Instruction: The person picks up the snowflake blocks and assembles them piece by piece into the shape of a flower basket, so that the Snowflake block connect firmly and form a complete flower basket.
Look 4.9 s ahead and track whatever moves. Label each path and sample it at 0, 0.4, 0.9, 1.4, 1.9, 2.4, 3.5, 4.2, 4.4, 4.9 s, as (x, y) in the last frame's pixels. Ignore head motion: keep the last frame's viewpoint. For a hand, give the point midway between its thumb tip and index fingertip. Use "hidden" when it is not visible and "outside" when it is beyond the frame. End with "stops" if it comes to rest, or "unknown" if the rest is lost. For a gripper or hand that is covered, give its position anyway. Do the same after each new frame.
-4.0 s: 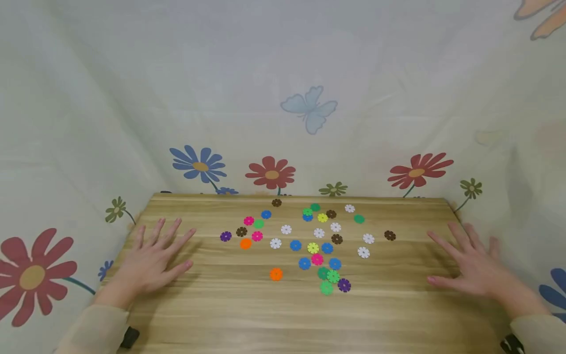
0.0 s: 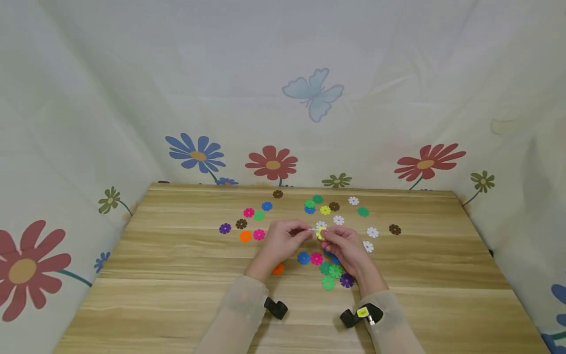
white snowflake block: (313, 230) (315, 232) (313, 230) (319, 223) (320, 222) (319, 221) (320, 227) (319, 229) (320, 226) (322, 223)
blue snowflake block: (297, 240) (297, 240) (297, 240) (297, 238) (300, 230) (306, 225) (316, 232) (313, 232) (312, 230) (316, 226)
left hand: (307, 230) (310, 233) (300, 226) (293, 235) (295, 228) (301, 223) (309, 229) (306, 228) (293, 224) (274, 233)

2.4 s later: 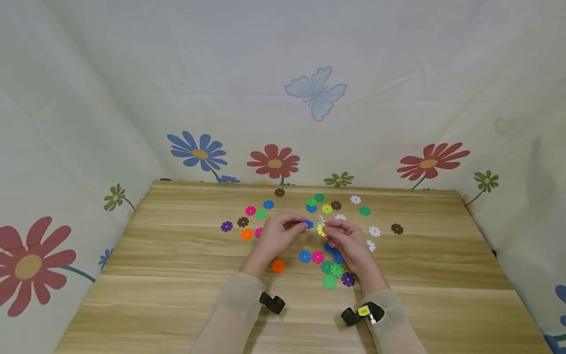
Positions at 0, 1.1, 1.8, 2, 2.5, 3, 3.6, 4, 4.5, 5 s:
blue snowflake block: (308, 224) (317, 231) (315, 231) (314, 229) (317, 225) stops
white snowflake block: hidden hidden hidden (280, 245) (280, 245) (280, 242) (278, 231) (293, 228) (305, 228) (310, 229)
left hand: (302, 222) (311, 228) (308, 227) (295, 223) (276, 232) (277, 239) (273, 228) (287, 225) (299, 226) (304, 228)

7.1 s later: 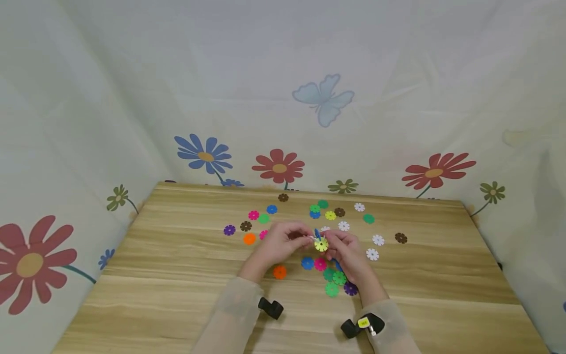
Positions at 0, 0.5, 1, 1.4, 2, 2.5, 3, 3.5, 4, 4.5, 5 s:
white snowflake block: (314, 238) (314, 233) (316, 230) (316, 228) (316, 225) (314, 228) stops
pink snowflake block: (264, 235) (264, 235) (264, 235) (265, 235) (271, 233) (303, 232) (308, 235) stops
left hand: (307, 237) (286, 225) (259, 228) (263, 232) (268, 232) (294, 229) (302, 233) stops

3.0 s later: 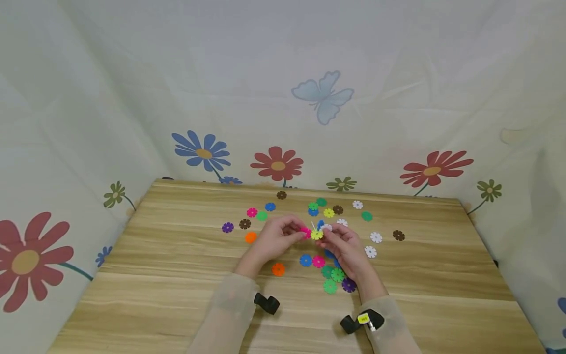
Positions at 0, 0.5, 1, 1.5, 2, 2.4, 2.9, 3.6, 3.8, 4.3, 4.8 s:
left hand: (300, 230) (302, 231) (303, 231) (305, 233) (303, 230) (302, 234) (289, 224) (257, 224) (248, 227) (249, 236) (254, 234)

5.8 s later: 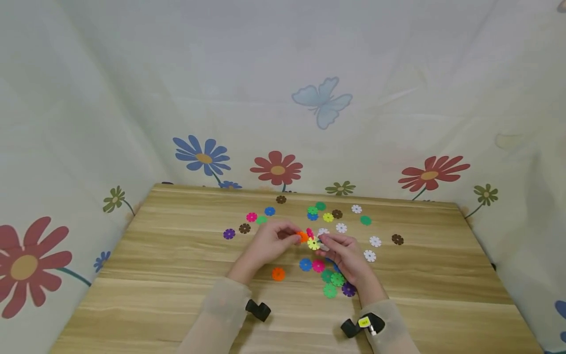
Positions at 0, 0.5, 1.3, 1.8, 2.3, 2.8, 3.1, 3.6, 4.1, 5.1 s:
orange snowflake block: (278, 273) (278, 273) (278, 273) (278, 273) (278, 273) (277, 274) (281, 259) (281, 255) (284, 246) (304, 236)
left hand: (295, 234) (299, 237) (302, 241) (303, 238) (289, 248) (287, 263) (285, 255) (279, 254) (281, 245) (298, 235)

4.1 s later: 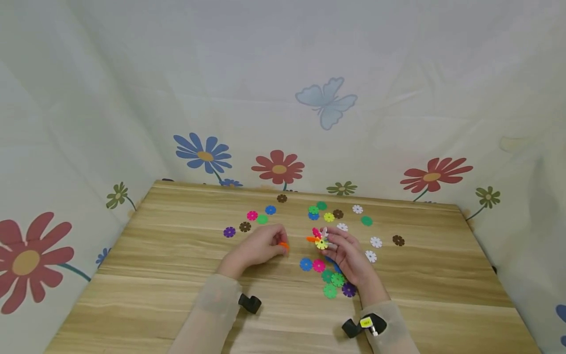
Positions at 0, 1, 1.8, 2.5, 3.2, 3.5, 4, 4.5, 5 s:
pink snowflake block: (317, 233) (319, 230) (318, 227) (318, 228) (319, 229) (317, 232) (319, 229) (324, 228) (331, 231)
orange snowflake block: (311, 239) (311, 232) (311, 228) (311, 230) (311, 230) (310, 234) (312, 230) (318, 226) (323, 227)
orange snowflake block: (284, 246) (305, 235) (306, 233) (310, 235) (309, 236) (309, 241) (311, 234) (312, 230) (317, 231)
left hand: (281, 245) (298, 235) (299, 234) (303, 235) (301, 236) (302, 239) (305, 236) (275, 221) (237, 219)

